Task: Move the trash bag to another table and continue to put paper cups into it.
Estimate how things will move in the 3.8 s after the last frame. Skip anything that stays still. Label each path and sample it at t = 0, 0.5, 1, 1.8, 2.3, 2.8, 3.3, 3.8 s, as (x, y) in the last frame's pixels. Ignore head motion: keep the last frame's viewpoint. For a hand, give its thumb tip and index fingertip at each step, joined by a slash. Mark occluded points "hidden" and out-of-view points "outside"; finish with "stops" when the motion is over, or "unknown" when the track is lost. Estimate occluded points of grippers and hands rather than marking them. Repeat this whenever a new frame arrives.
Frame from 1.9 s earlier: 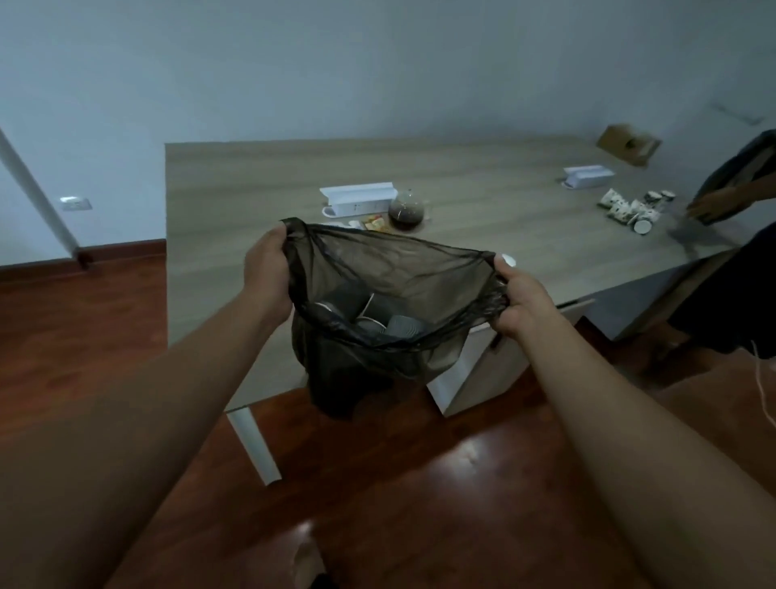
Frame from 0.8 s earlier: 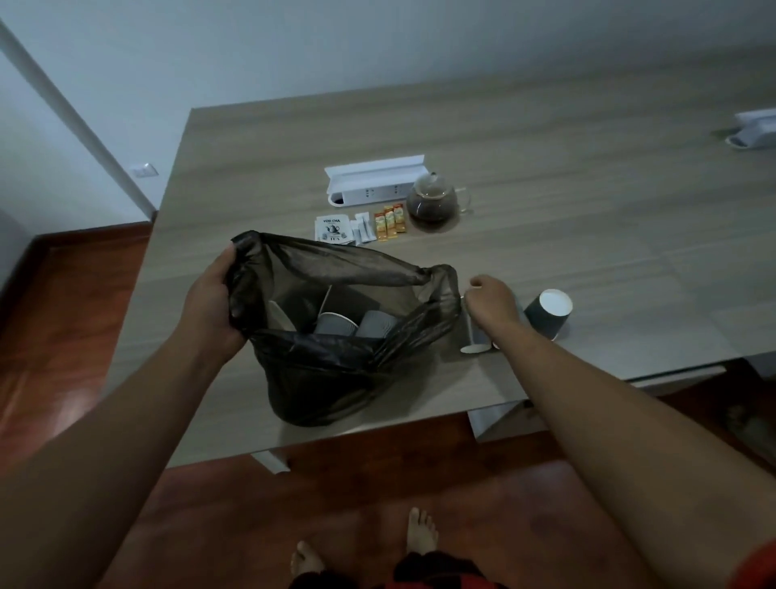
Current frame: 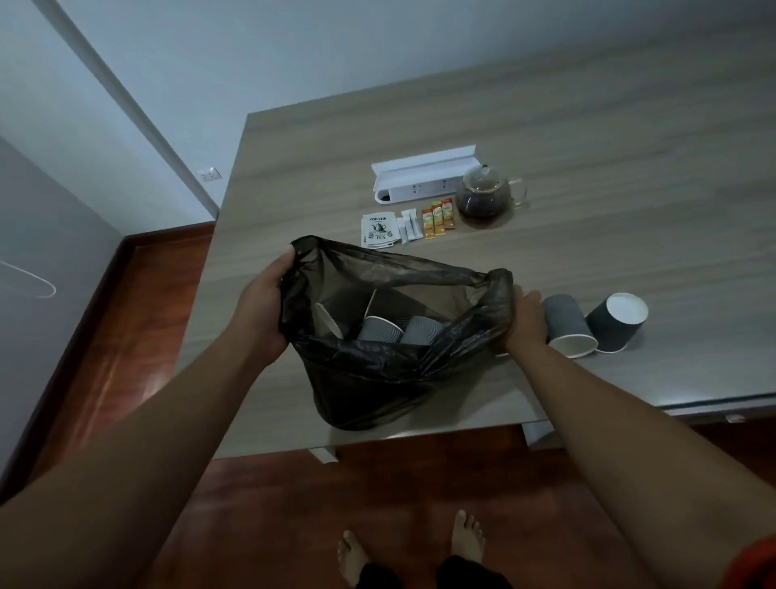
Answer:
black translucent trash bag: (388, 335) (387, 336) (387, 328) (436, 312) (433, 318) (425, 319) (420, 326) (448, 317)
gray ribbed paper cup: (503, 325) (372, 284) (339, 311) (405, 289) (398, 293) (388, 292) (378, 284) (389, 288)
gray ribbed paper cup: (567, 325) (567, 325) (567, 325) (567, 325) (557, 341) (508, 229) (407, 313) (426, 305)
left hand: (299, 253)/(325, 261) (302, 239)/(325, 249) (300, 240)/(325, 247) (346, 225)/(364, 234) (349, 232)/(367, 243) (357, 233)/(377, 245) (346, 243)/(366, 253) (369, 232)/(389, 242)
right hand: (500, 303)/(514, 296) (370, 264)/(390, 251) (473, 280)/(509, 258) (566, 284)/(563, 273) (543, 319)/(539, 321) (512, 202)/(525, 199) (440, 256)/(445, 269) (573, 262)/(569, 274)

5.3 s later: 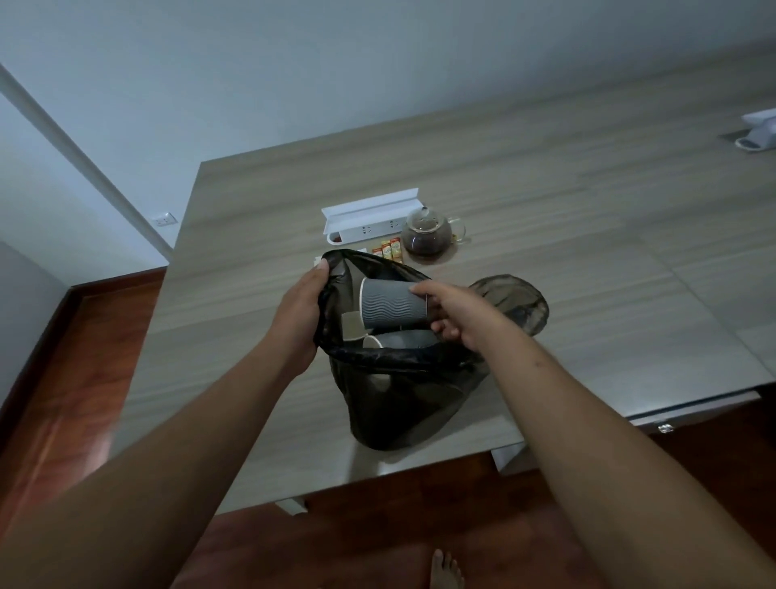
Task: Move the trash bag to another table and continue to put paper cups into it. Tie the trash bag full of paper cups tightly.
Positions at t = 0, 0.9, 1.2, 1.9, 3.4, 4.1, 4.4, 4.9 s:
black translucent trash bag: (406, 358) (396, 345) (387, 335) (348, 350) (319, 382) (319, 366) (315, 371) (322, 370)
gray ribbed paper cup: hidden (336, 327) (321, 321) hidden hidden hidden hidden hidden
gray ribbed paper cup: (394, 304) (399, 310) (373, 305) (313, 342) hidden hidden hidden hidden
left hand: (327, 265)/(348, 269) (301, 267)/(317, 270) (277, 281)/(277, 284) (191, 330)/(205, 327) (215, 316)/(222, 311) (257, 298)/(275, 296) (243, 298)/(248, 307) (250, 301)/(257, 310)
right hand: (413, 289)/(420, 305) (505, 286)/(503, 294) (506, 243)/(501, 254) (471, 238)/(466, 246) (419, 274)/(408, 275) (407, 279)/(391, 281) (410, 297)/(395, 305) (386, 289)/(378, 280)

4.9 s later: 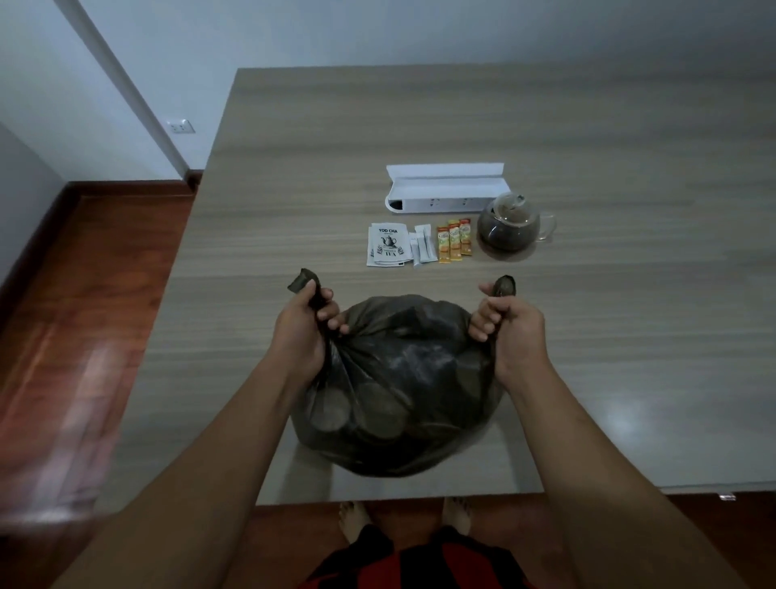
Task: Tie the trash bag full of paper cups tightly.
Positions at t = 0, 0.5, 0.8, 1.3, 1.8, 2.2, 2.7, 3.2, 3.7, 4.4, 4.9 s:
black translucent trash bag: (398, 385) (418, 377) (414, 385) (416, 388) (418, 390) (417, 394) (414, 394) (410, 398) (412, 397) (414, 394) (423, 397)
left hand: (317, 281)/(328, 297) (337, 276)/(357, 296) (382, 311)/(391, 339) (326, 285)/(349, 300) (357, 301)/(373, 323) (350, 305)/(377, 321) (370, 313)/(386, 330) (359, 318)/(376, 334) (373, 327)/(385, 313) (426, 338)/(419, 348) (435, 341)/(417, 363)
right hand: (488, 302)/(479, 290) (487, 300)/(474, 311) (451, 340)/(444, 357) (500, 295)/(483, 307) (496, 308)/(497, 328) (443, 327)/(443, 354) (427, 366)/(450, 390) (440, 354)/(434, 376) (453, 353)/(427, 339) (437, 358)/(443, 313) (440, 326)/(440, 329)

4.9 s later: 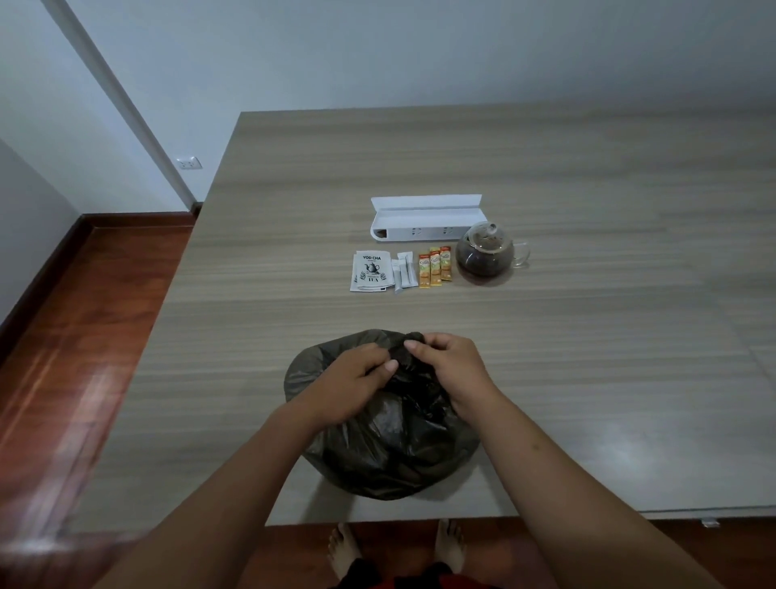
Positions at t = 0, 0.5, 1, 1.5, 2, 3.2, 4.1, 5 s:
black translucent trash bag: (386, 415) (385, 415) (385, 415) (384, 392) (386, 387) (392, 379) stops
left hand: (397, 361)/(380, 382) (385, 332)/(379, 358) (390, 356)/(384, 333) (381, 335)/(391, 343) (360, 363)/(344, 374) (365, 302)/(374, 315) (400, 329)/(392, 328) (408, 335)/(400, 354)
right hand: (404, 347)/(404, 350) (401, 355)/(405, 347) (402, 355)/(395, 358) (408, 337)/(402, 342) (423, 347)/(421, 343) (435, 346)/(434, 335) (426, 333)/(431, 306) (426, 348)/(416, 328)

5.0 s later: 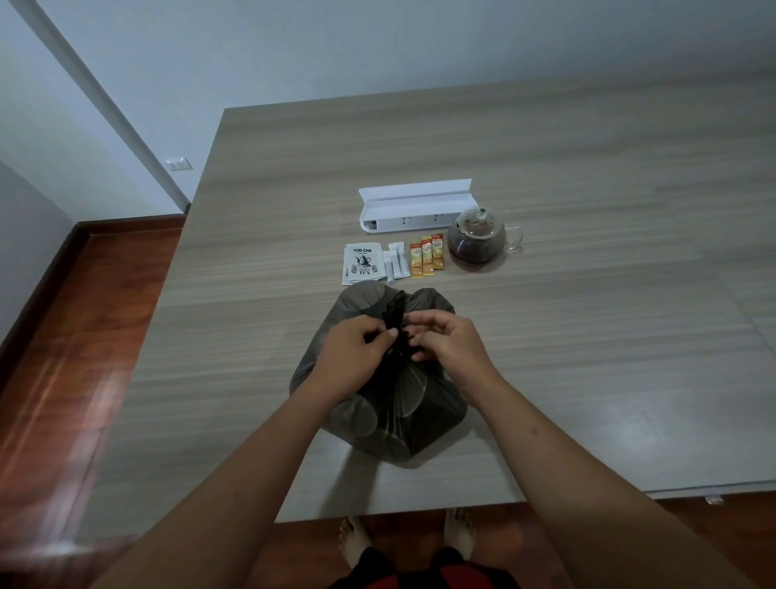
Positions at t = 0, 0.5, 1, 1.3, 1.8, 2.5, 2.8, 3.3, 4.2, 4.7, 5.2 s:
left hand: (395, 328)/(388, 348) (403, 325)/(395, 330) (376, 311)/(375, 337) (377, 307)/(377, 326) (379, 305)/(378, 329) (378, 327)/(378, 288) (376, 336)/(388, 321) (399, 354)/(384, 349) (351, 350)/(348, 353) (387, 364)/(361, 350) (333, 352)/(328, 335)
right hand: (415, 340)/(405, 321) (399, 333)/(403, 333) (400, 340)/(400, 331) (402, 344)/(399, 338) (397, 345)/(404, 338) (396, 338)/(376, 341) (400, 345)/(386, 351) (403, 351)/(384, 348) (409, 339)/(405, 336) (397, 365)/(400, 339) (392, 338)/(392, 338)

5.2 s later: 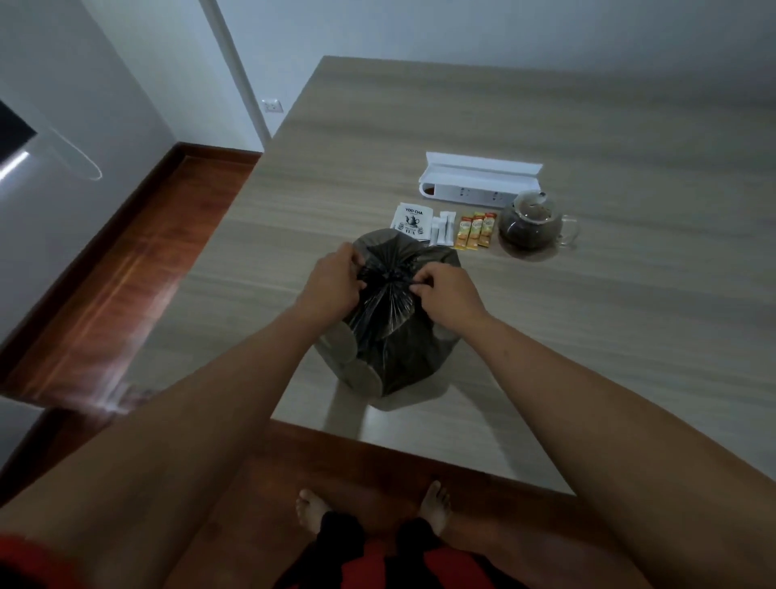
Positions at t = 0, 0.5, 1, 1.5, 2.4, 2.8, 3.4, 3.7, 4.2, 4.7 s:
black translucent trash bag: (388, 313) (313, 345) (6, 516) outside hidden hidden hidden hidden outside outside
left hand: (357, 284)/(356, 267) (265, 308)/(263, 321) outside outside unknown
right hand: (414, 285)/(413, 285) (328, 296)/(330, 296) outside/(13, 429) outside unknown

